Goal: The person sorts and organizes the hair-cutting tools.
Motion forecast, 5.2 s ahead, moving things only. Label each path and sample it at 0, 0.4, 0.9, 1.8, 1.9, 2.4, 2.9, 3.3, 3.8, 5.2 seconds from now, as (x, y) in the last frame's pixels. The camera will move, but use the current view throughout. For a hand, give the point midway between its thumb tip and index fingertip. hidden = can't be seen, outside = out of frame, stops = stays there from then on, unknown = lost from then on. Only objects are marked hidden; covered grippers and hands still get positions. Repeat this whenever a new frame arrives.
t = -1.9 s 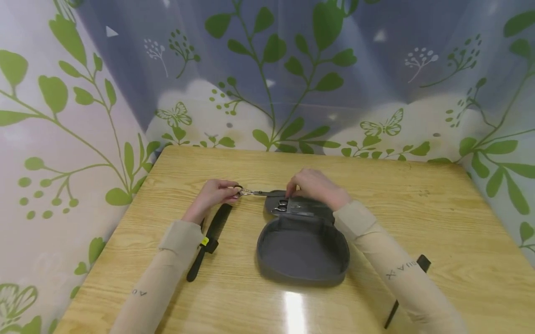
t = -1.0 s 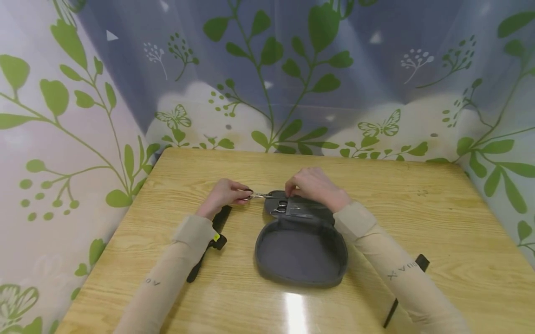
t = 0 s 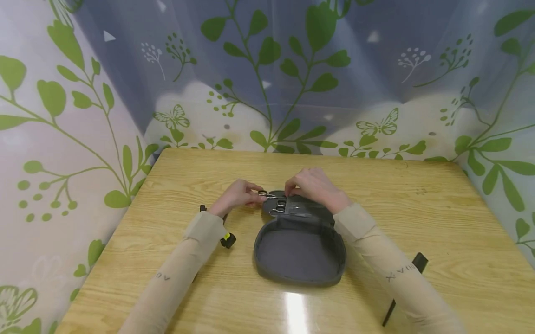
silver hair scissors: (278, 197) (283, 195) (286, 196) (292, 196) stops
left hand: (265, 193) (271, 193) (272, 194) (277, 194) (278, 194) (275, 193) (275, 194) (276, 196) (275, 194) (269, 221)
right hand: (287, 193) (286, 192) (286, 193) (285, 193) (285, 193) (286, 194) (291, 195) (305, 191) (342, 195) (401, 270)

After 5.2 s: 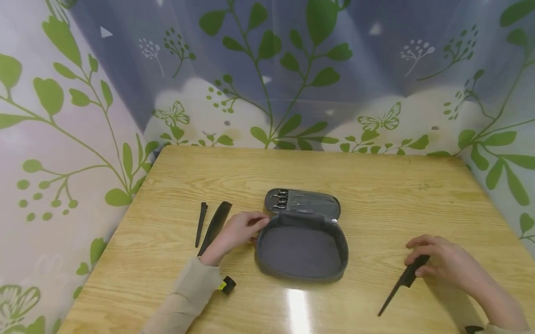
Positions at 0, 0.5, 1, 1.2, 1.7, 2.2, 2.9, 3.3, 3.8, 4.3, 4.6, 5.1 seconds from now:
black rat-tail comb: (405, 279) (397, 270) (350, 245) (325, 243) (306, 247) (298, 234) (303, 245) (302, 247) stops
left hand: (271, 218) (267, 215) (283, 216) (298, 229) (292, 246) (281, 238) (292, 243) (291, 245) (292, 248) (293, 246) (282, 219) (208, 204)
right hand: (403, 266) (402, 260) (363, 238) (341, 236) (318, 241) (337, 221) (334, 227) stops

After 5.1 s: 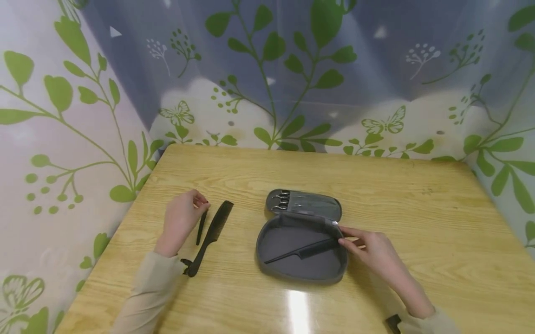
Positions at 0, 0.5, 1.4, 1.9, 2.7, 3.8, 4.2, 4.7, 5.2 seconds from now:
black hair clip: (201, 224) (201, 221) (268, 216) (301, 248) (293, 243) (291, 231) (291, 232) (295, 232) (295, 232)
left hand: (211, 203) (205, 220) (269, 215) (298, 246) (283, 230) (266, 224) (266, 224) (246, 211) (216, 231)
right hand: (335, 230) (336, 230) (325, 221) (307, 246) (305, 241) (305, 232) (306, 232) (323, 225) (335, 227)

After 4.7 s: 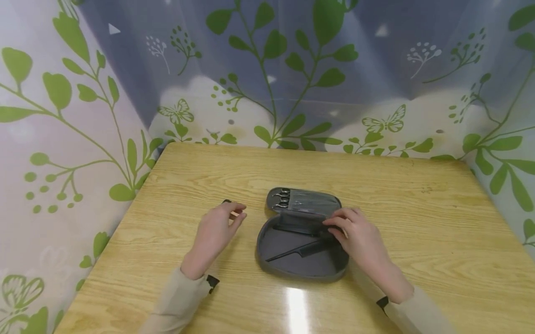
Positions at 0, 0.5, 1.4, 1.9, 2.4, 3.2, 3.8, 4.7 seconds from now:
black wide comb with handle: (213, 233) (213, 233) (213, 233) (214, 226) (244, 217) (300, 245) (311, 239) (305, 244)
left hand: (247, 210) (216, 230) (215, 235) (217, 226) (246, 221) (292, 239) (267, 219) (266, 228)
right hand: (324, 223) (336, 226) (337, 229) (337, 225) (333, 216) (329, 217) (341, 217) (331, 225)

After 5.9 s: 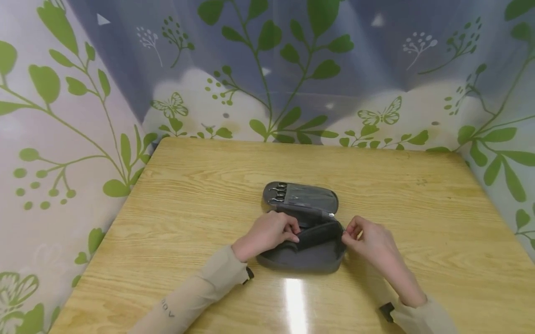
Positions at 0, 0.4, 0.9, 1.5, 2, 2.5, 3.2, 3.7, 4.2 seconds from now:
silver hair scissors: (294, 186) (294, 186) (294, 186) (294, 186) (294, 186) (295, 174) (300, 166) (298, 171) hidden
gray zippered tool case: (301, 228) (301, 227) (301, 228) (299, 228) (300, 226) (300, 220) (304, 212) (305, 213) (305, 224)
left hand: (297, 234) (297, 235) (296, 229) (267, 187) (272, 190) (273, 185) (278, 180) (278, 190) (273, 198)
right hand: (343, 231) (346, 229) (341, 223) (336, 191) (329, 190) (330, 175) (333, 165) (337, 171) (339, 199)

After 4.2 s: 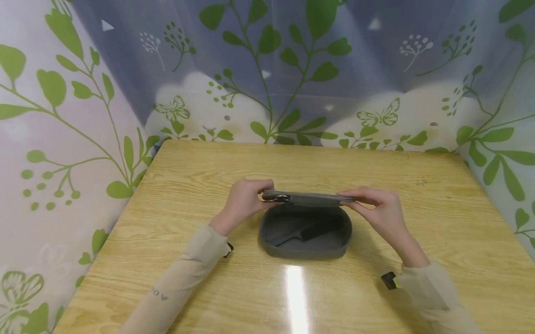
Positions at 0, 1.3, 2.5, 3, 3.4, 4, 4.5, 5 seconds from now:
left hand: (274, 199) (272, 207) (312, 221) stops
right hand: (339, 198) (330, 231) (331, 193) (333, 196) (339, 198) (346, 207) (352, 219) (352, 228)

